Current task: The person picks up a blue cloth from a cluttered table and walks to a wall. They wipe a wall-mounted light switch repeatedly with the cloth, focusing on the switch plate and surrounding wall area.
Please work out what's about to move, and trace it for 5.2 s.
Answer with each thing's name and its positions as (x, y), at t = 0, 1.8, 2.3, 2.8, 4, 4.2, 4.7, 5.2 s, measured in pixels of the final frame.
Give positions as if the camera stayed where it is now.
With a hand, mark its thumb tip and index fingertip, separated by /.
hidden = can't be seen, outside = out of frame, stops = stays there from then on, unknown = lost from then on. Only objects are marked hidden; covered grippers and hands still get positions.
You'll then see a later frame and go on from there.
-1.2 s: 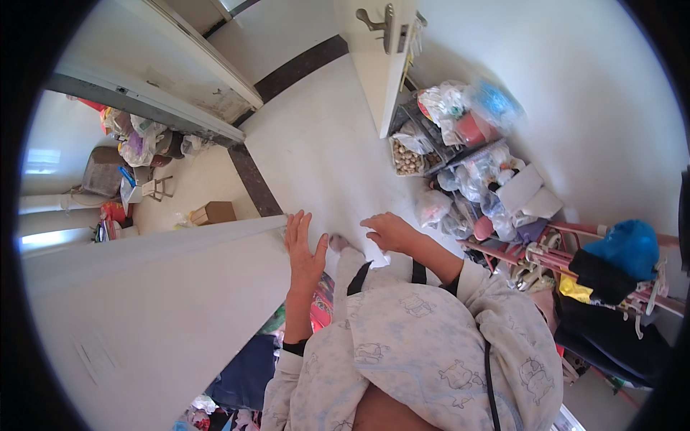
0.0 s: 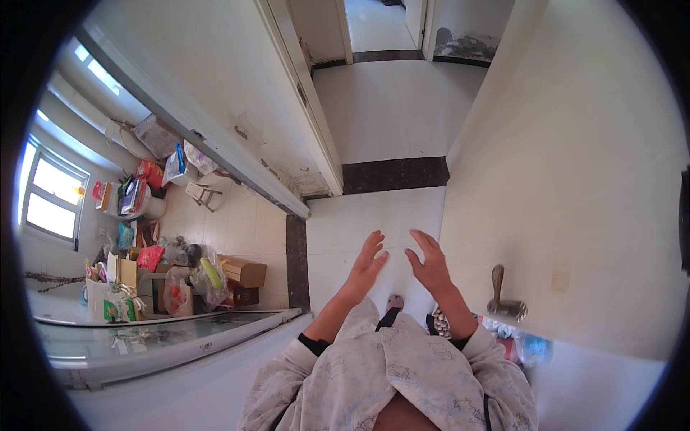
left hand: (383, 253)/(380, 233) outside outside outside (578, 37)/(579, 34) (586, 47)/(588, 46) (602, 75)/(602, 76) (603, 76)/(604, 77)

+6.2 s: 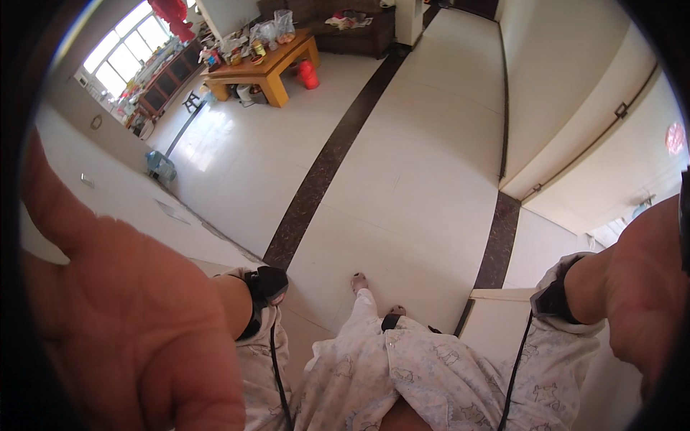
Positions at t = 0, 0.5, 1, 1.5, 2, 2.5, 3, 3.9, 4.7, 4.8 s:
left hand: (168, 320)/(56, 217) (133, 133)/(95, 84) (230, 80)/(210, 53) (283, 174)/(284, 173) (252, 168)/(246, 161) (257, 119)/(255, 118) (226, 117)/(222, 118) (217, 42)/(220, 43) (209, 45)/(215, 45) (210, 50)/(216, 50)

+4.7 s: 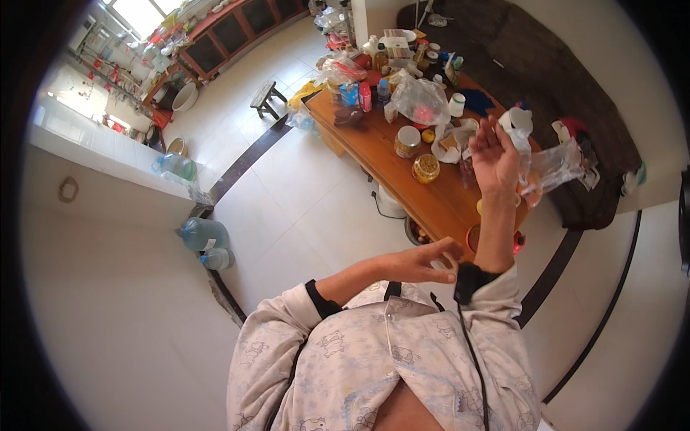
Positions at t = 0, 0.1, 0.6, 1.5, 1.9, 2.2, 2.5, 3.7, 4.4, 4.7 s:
blue cloth: (475, 101) (475, 101) (475, 101) (475, 101) (475, 101) (475, 101) (477, 104) (458, 104) (494, 364) (493, 403)
brown rag: (347, 115) (347, 115) (347, 115) (362, 112) (367, 125) stops
left hand: (453, 272)/(459, 250) (427, 235)/(434, 214) (351, 145)/(340, 130) (357, 109)/(359, 111) (368, 135)/(360, 125) (370, 149)/(359, 131) (367, 151)/(356, 132) (441, 107)/(451, 100) (515, 349)/(505, 353) (489, 397)/(513, 386)
right hand: (500, 128)/(493, 121) (496, 134)/(490, 129) (480, 184)/(476, 182) (447, 134)/(445, 134) (476, 103)/(476, 104) (469, 112)/(475, 105) (468, 118)/(474, 108) (472, 121)/(474, 116) (491, 373)/(503, 377) (491, 419)/(496, 415)

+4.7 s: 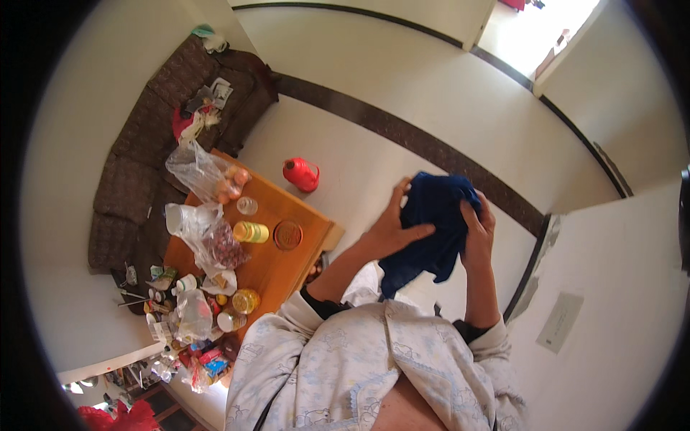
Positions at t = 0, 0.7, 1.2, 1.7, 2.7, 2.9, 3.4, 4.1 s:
blue cloth: (431, 224) (545, 133) (580, 112) (603, 106) (641, 138) (648, 153) (663, 186) (669, 214)
left hand: (429, 220)/(413, 179) (535, 129)/(529, 121) (574, 112)/(575, 115) (600, 103)/(599, 110) (638, 134)/(638, 137) (648, 150)/(648, 152) (661, 181)/(661, 182) (669, 212)/(668, 215)
right hand: (462, 200)/(459, 189) (563, 140)/(550, 131) (593, 125)/(587, 119) (616, 124)/(610, 119) (640, 149)/(643, 153) (646, 165)/(647, 166) (665, 195)/(665, 196) (670, 222)/(669, 226)

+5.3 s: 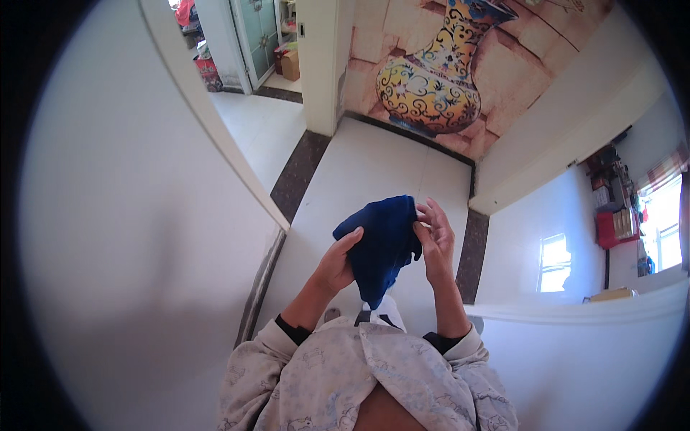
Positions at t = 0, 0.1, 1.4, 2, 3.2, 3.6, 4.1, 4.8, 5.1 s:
blue cloth: (379, 242) (378, 221) (268, 45) (224, 42) (187, 15) outside outside outside outside
left hand: (359, 226)/(379, 221) (358, 203)/(377, 200) (255, 45)/(261, 43) (214, 42)/(219, 41) (187, 16)/(187, 15) (199, 2)/outside outside outside outside
right hand: (415, 223)/(426, 198) (416, 204)/(425, 181) (275, 40)/(268, 36) (230, 37)/(224, 35) (197, 13)/(196, 9) (201, 1)/outside outside outside outside

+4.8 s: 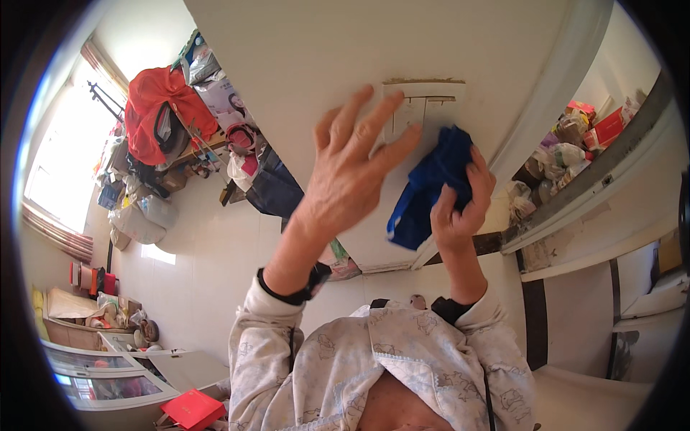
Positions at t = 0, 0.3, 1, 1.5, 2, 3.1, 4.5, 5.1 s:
blue cloth: (433, 185) (426, 171) (428, 171) (432, 167) (443, 126) (427, 179) (435, 183) (424, 164)
left hand: (381, 158)/(413, 134) (391, 129)/(425, 111) (384, 130)/(418, 117) (402, 132)/(428, 111) (403, 121)/(428, 94) (386, 125)/(420, 109) (386, 124)/(411, 108) (389, 130)/(411, 111)
right hand: (449, 183)/(459, 160) (444, 163)/(436, 140) (441, 169)/(435, 149) (447, 155)/(447, 126) (449, 136)/(448, 106) (445, 163)/(440, 132) (461, 170)/(460, 143) (439, 157)/(431, 132)

